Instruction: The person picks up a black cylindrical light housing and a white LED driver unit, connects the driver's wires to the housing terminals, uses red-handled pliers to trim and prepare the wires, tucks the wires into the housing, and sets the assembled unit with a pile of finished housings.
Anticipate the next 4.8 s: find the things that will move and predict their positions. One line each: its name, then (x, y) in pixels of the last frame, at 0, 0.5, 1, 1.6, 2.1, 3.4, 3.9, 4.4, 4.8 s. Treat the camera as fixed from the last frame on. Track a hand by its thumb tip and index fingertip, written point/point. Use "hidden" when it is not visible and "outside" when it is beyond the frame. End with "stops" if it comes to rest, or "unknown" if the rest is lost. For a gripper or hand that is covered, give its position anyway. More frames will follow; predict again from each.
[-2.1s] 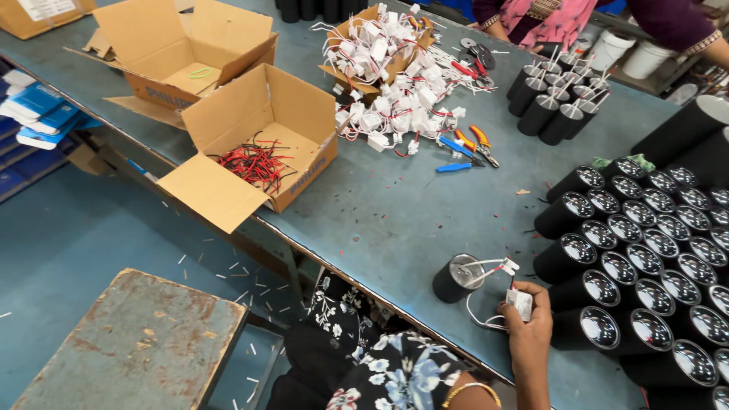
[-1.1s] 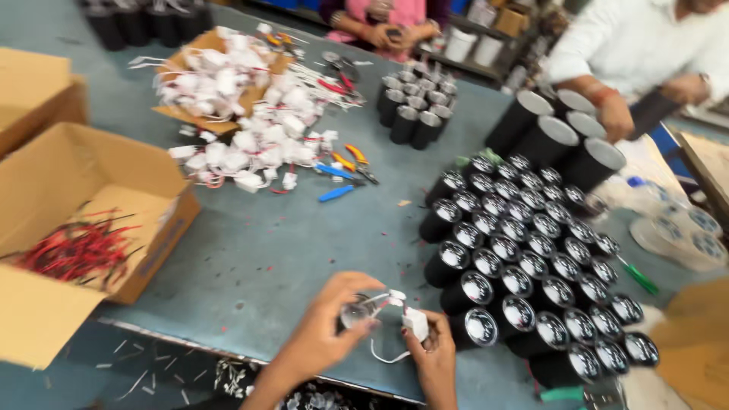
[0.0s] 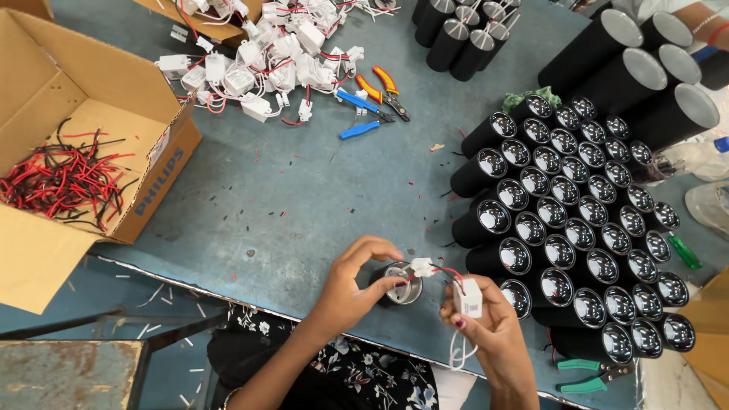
black cylindrical light housing: (396, 284) (394, 284) (384, 314) (397, 303) (403, 305) (406, 298) (404, 297) (402, 296) (397, 297)
white LED driver with wires: (468, 298) (460, 294) (446, 323) (453, 308) (458, 309) (461, 296) (440, 309) (424, 300) (421, 298)
left hand: (394, 282)/(392, 262) (409, 306)/(383, 258) (372, 337)/(369, 279) (406, 327)/(394, 283) (395, 292)/(395, 286) (403, 302)/(410, 287) (396, 301)/(407, 284) (390, 303)/(405, 279) (388, 296)/(402, 271)
right hand: (458, 316)/(459, 281) (457, 314)/(465, 285) (448, 344)/(456, 313) (452, 324)/(459, 295) (457, 328)/(464, 299) (457, 315)/(467, 287) (442, 333)/(444, 300) (424, 319)/(425, 288) (417, 314)/(423, 289)

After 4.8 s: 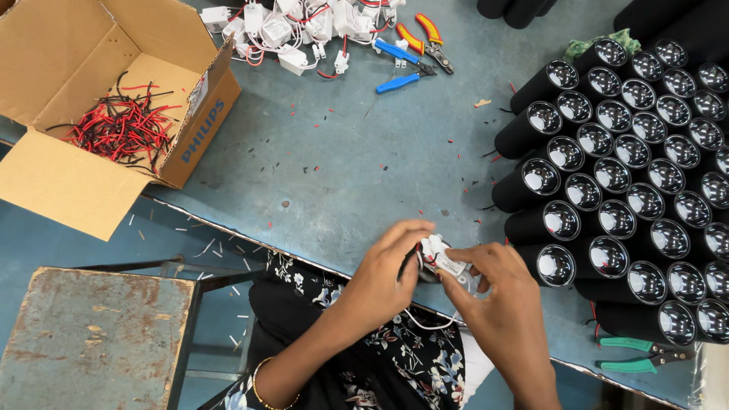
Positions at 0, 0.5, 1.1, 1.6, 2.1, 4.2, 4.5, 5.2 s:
white LED driver with wires: (449, 262) (447, 259) (483, 267) (479, 278) (473, 267) hidden hidden (461, 227)
red-handled pliers: hidden hidden hidden hidden hidden outside outside (448, 143)
left hand: (414, 257)/(430, 233) (431, 292)/(436, 227) (462, 267)/(473, 244) (464, 273)/(476, 265) (456, 264)/(477, 257) unknown
right hand: (444, 278)/(452, 254) (451, 276)/(461, 261) (490, 291)/(505, 259) (513, 294)/(515, 269) (514, 287)/(506, 271) outside outside (472, 161)/(469, 157)

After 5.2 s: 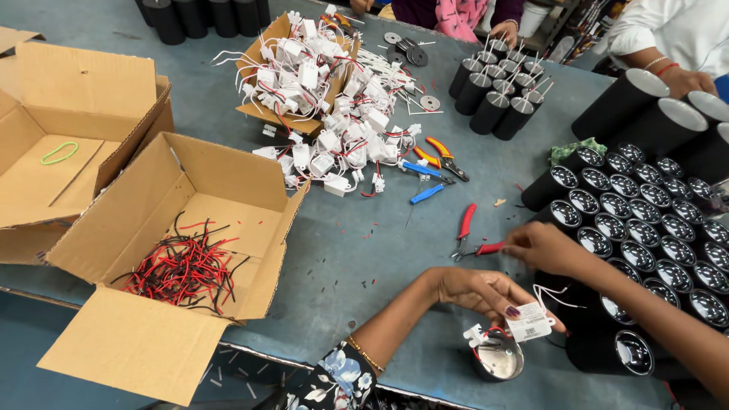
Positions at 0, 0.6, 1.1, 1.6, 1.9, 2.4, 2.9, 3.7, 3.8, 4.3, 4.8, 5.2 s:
white LED driver with wires: (527, 322) (529, 327) (537, 319) (551, 320) (543, 320) (531, 339) (517, 343) stops
red-handled pliers: (472, 237) (461, 220) (457, 196) (477, 205) (616, 220) (583, 407) (542, 388) (547, 398) (548, 396) stops
left hand: (524, 322)/(560, 333) (528, 325)/(561, 338) (529, 324)/(574, 320) (535, 321)/(573, 311) (524, 315)/(539, 318) (515, 332)/(530, 333) (507, 341)/(517, 338) (510, 357)/(520, 347) (510, 358)/(521, 348) (508, 355)/(519, 346) (509, 352)/(517, 344) (513, 348)/(520, 341)
right hand: (500, 252)/(493, 247) (471, 231)/(450, 211) (432, 187)/(449, 155) (471, 216)/(483, 193) (599, 236)/(590, 221) outside (524, 404)/(518, 399) (518, 396)/(534, 404) (523, 395)/(539, 402) (521, 390)/(532, 401) (517, 395)/(522, 406) (515, 395)/(527, 405)

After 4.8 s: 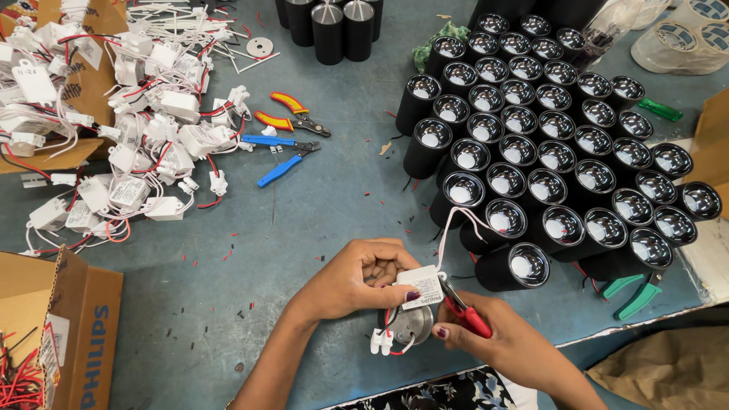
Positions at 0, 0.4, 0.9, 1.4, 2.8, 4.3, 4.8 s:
white LED driver with wires: (419, 287) (419, 286) (419, 284) (416, 284) (413, 287) (389, 259) (394, 240)
red-handled pliers: (465, 312) (465, 311) (467, 311) (463, 308) (459, 313) (481, 303) (497, 356)
left hand: (409, 298)/(419, 283) (409, 295)/(418, 281) (412, 297)/(417, 284) (409, 295)/(415, 282) (402, 295)/(412, 284) (381, 250)/(406, 241) (381, 236)/(388, 224)
right hand: (437, 329)/(448, 333) (435, 329)/(452, 329) (441, 316)/(456, 323) (438, 311)/(465, 325) (437, 312)/(457, 326) (470, 312)/(466, 318) (504, 393)/(492, 390)

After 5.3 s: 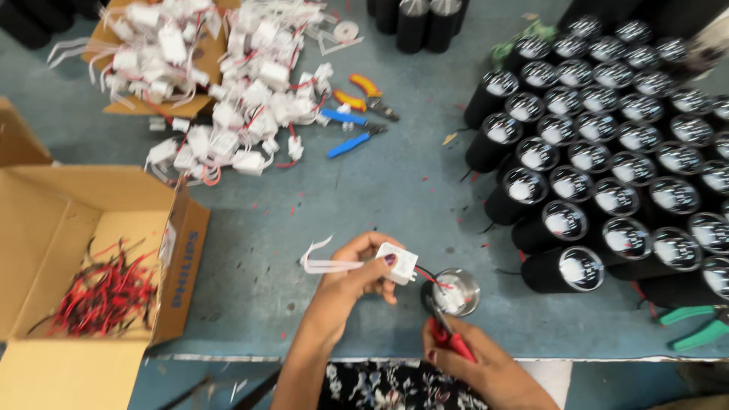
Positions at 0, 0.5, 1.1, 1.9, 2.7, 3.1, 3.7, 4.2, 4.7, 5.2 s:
white LED driver with wires: (396, 263) (388, 330) (388, 337) (384, 335) (370, 331) (372, 335) (371, 336) (378, 303) (388, 293) (463, 231)
red-handled pliers: (448, 331) (436, 369) (432, 370) (429, 367) (421, 359) (420, 369) (431, 373) (444, 196) (394, 176) (394, 176)
left hand: (391, 258)/(401, 249) (386, 338)/(384, 311) (387, 349)/(384, 319) (384, 349)/(379, 319) (367, 339)/(367, 313) (372, 344)/(372, 317) (369, 342)/(369, 316) (374, 315)/(366, 285) (384, 311)/(370, 273) (392, 332)/(397, 323)
right hand: (428, 362)/(429, 354) (419, 397)/(424, 393) (413, 391)/(418, 388) (404, 369)/(421, 380) (399, 375)/(413, 385) (397, 390)/(405, 386) (412, 384)/(420, 395) (426, 212)/(439, 193) (398, 304)/(374, 262) (465, 257)/(460, 210)

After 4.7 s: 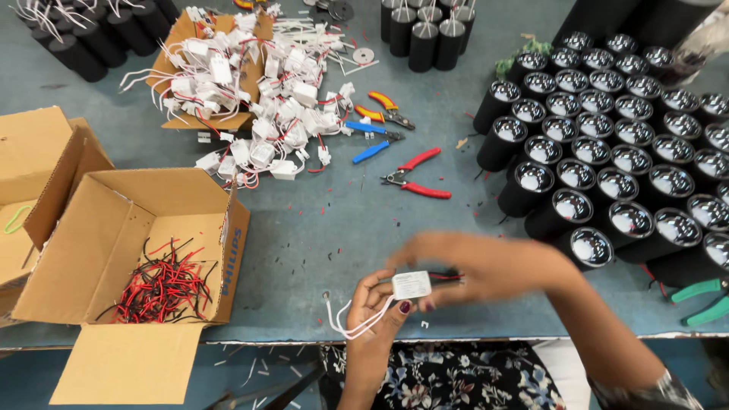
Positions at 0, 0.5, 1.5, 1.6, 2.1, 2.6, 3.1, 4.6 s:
black cylindrical light housing: (471, 275) (471, 275) (484, 268) (479, 267) (477, 273) (478, 273) (482, 272) (476, 272)
white LED driver with wires: (411, 285) (479, 221) (544, 242) (533, 259) (515, 286) (490, 292) (494, 288) (494, 272)
left hand: (409, 300)/(393, 269) (415, 326)/(420, 317) (481, 267)/(476, 245) (471, 271)/(471, 246) (459, 276)/(463, 250) (464, 276)/(467, 248) (463, 277)/(463, 241) (462, 255)/(475, 228)
right hand: (423, 289)/(399, 254) (482, 244)/(475, 203) (548, 244)/(548, 217) (544, 269)/(535, 238) (531, 308)/(528, 275) (493, 318)/(506, 297) (502, 303)/(507, 288) (511, 292)/(501, 266)

